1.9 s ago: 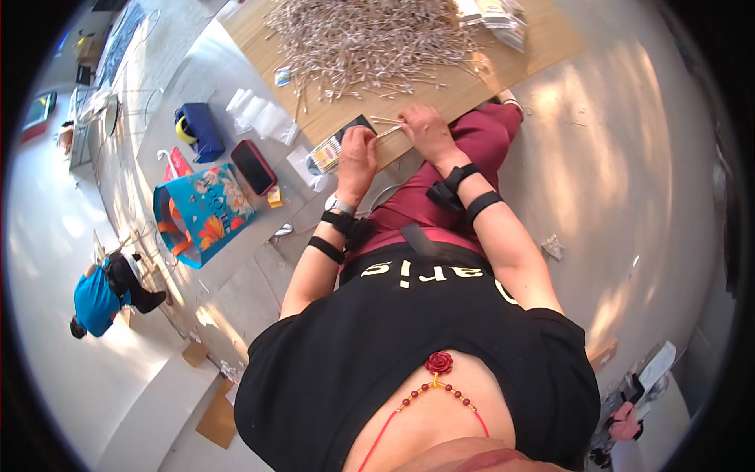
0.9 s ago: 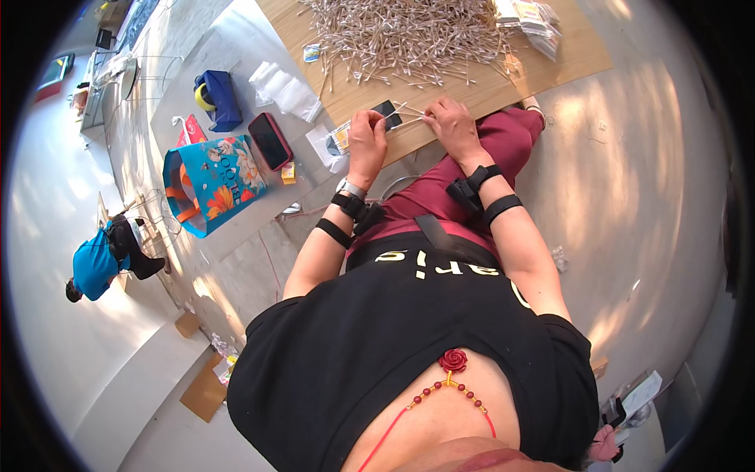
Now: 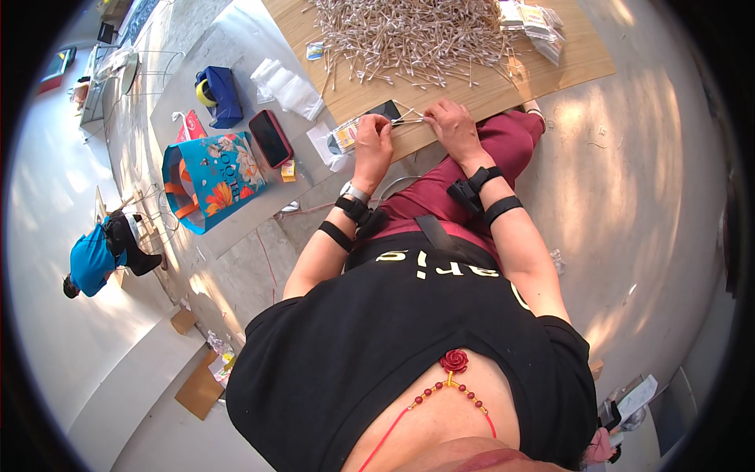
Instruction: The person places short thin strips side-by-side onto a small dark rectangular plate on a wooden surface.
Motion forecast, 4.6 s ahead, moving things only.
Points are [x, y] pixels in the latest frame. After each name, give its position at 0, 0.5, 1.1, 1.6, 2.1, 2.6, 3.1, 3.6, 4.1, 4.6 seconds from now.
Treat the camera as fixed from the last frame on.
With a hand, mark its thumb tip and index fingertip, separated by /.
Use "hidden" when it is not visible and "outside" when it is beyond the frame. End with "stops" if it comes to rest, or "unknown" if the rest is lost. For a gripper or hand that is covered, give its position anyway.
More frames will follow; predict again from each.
left hand: [387, 124]/[385, 123] [383, 124]/[381, 122] [378, 120]/[376, 118] [390, 104]/[387, 101] [394, 111]/[392, 108] [388, 107]/[387, 105] [399, 111]/[397, 107] [442, 36]/[440, 30] [417, 87]/[413, 80] [410, 89]/[406, 87]
right hand: [424, 121]/[427, 115] [419, 125]/[420, 118] [420, 115]/[423, 110] [416, 117]/[417, 113] [426, 104]/[429, 101] [429, 99]/[432, 94] [428, 98]/[431, 93] [438, 94]/[441, 89] [425, 97]/[430, 89] [422, 95]/[425, 91]

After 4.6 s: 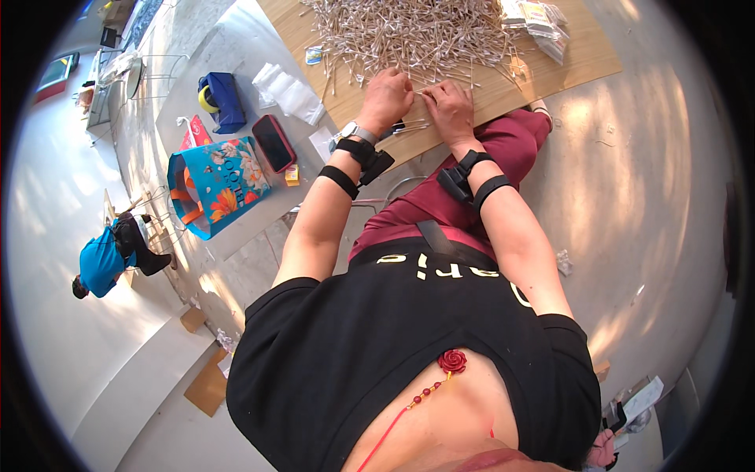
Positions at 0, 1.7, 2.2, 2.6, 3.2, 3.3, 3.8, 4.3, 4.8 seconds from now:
left hand: [411, 92]/[407, 90] [395, 113]/[392, 110] [394, 115]/[393, 112] [394, 119]/[393, 115] [391, 92]/[391, 88] [392, 95]/[391, 91] [404, 101]/[398, 100] [373, 87]/[369, 78] [376, 84]/[374, 78]

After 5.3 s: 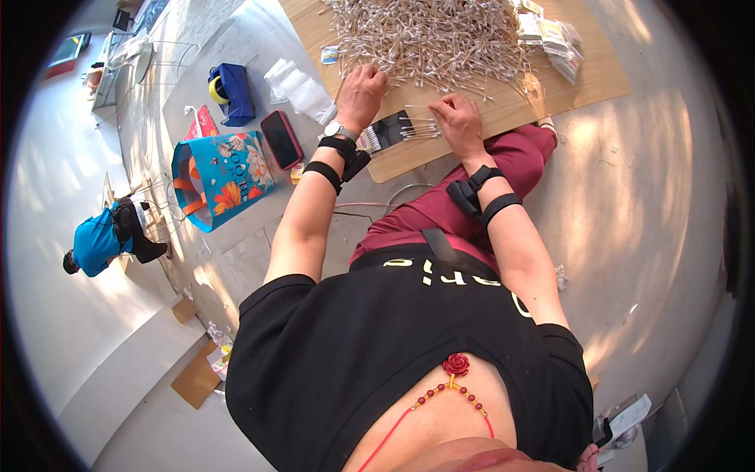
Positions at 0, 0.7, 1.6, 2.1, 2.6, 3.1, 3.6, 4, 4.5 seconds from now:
left hand: [382, 86]/[384, 81] [404, 102]/[404, 98] [391, 95]/[388, 91] [408, 107]/[406, 105] [410, 97]/[405, 91] [387, 102]/[383, 101] [401, 102]/[397, 94] [412, 92]/[408, 90] [393, 83]/[389, 79]
right hand: [433, 111]/[433, 106] [426, 118]/[427, 115] [435, 107]/[438, 102] [430, 113]/[432, 107] [434, 110]/[436, 107] [436, 108]/[436, 102] [436, 108]/[433, 89] [435, 108]/[431, 92] [437, 105]/[438, 89]

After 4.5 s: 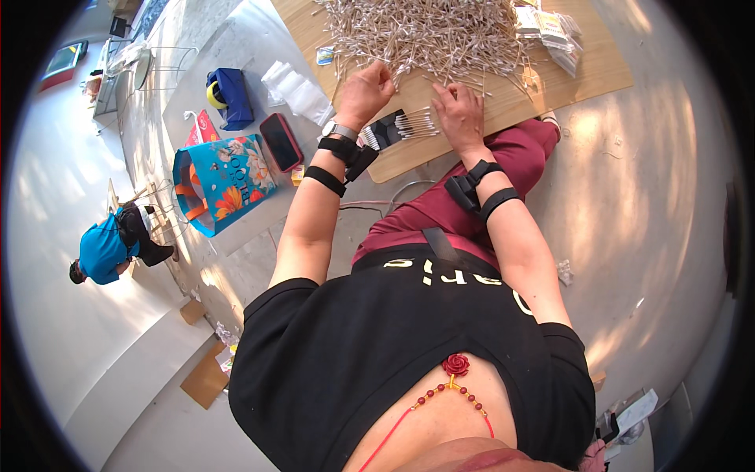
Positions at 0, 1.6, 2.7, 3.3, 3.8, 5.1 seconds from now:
small dark rectangular plate: [389, 127] [389, 127] [389, 127] [383, 136] [378, 142] hidden
left hand: [389, 81]/[385, 77] [380, 95]/[379, 92] [423, 122]/[411, 99] [424, 134]/[401, 100] [436, 143]/[412, 103] [417, 138]/[387, 105]
right hand: [435, 102]/[435, 85] [423, 94]/[420, 91] [445, 109]/[446, 106] [440, 121]/[446, 103] [435, 125]/[443, 97] unknown

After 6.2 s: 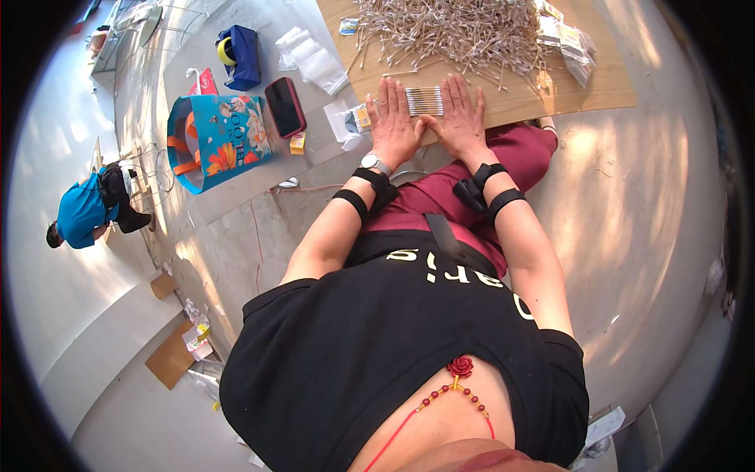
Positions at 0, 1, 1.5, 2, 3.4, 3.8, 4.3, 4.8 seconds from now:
bunch of cotton swabs: [423, 101] [420, 100] [419, 103] [420, 105] hidden [399, 107] [397, 108] [384, 111]
small dark rectangular plate: hidden hidden hidden hidden hidden [392, 108] [403, 106] [411, 104]
small clear swab packet with yellow label: [360, 118] [360, 118] [360, 118] [360, 118] [371, 114] stops
left hand: [423, 120]/[397, 84] [426, 117]/[416, 84] unknown
right hand: [421, 118]/[445, 80] [404, 121]/[422, 83] stops

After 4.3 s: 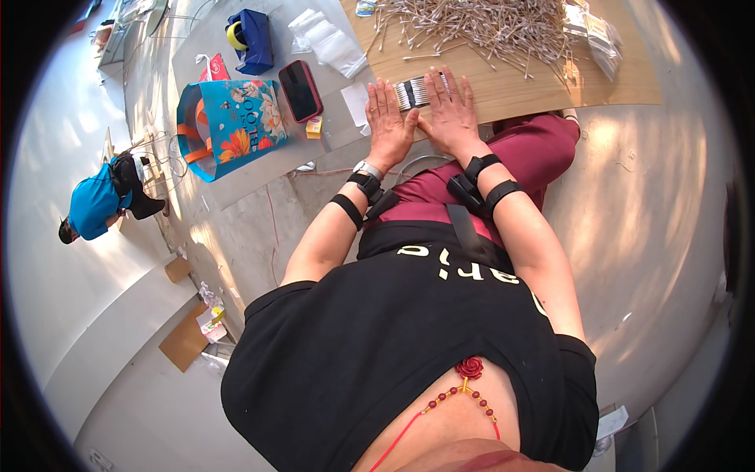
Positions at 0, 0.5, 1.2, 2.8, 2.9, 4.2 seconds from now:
bunch of cotton swabs: [419, 92] [405, 95] stops
right hand: [415, 117]/[429, 75] [411, 118]/[413, 83] [408, 113]/[410, 79] stops

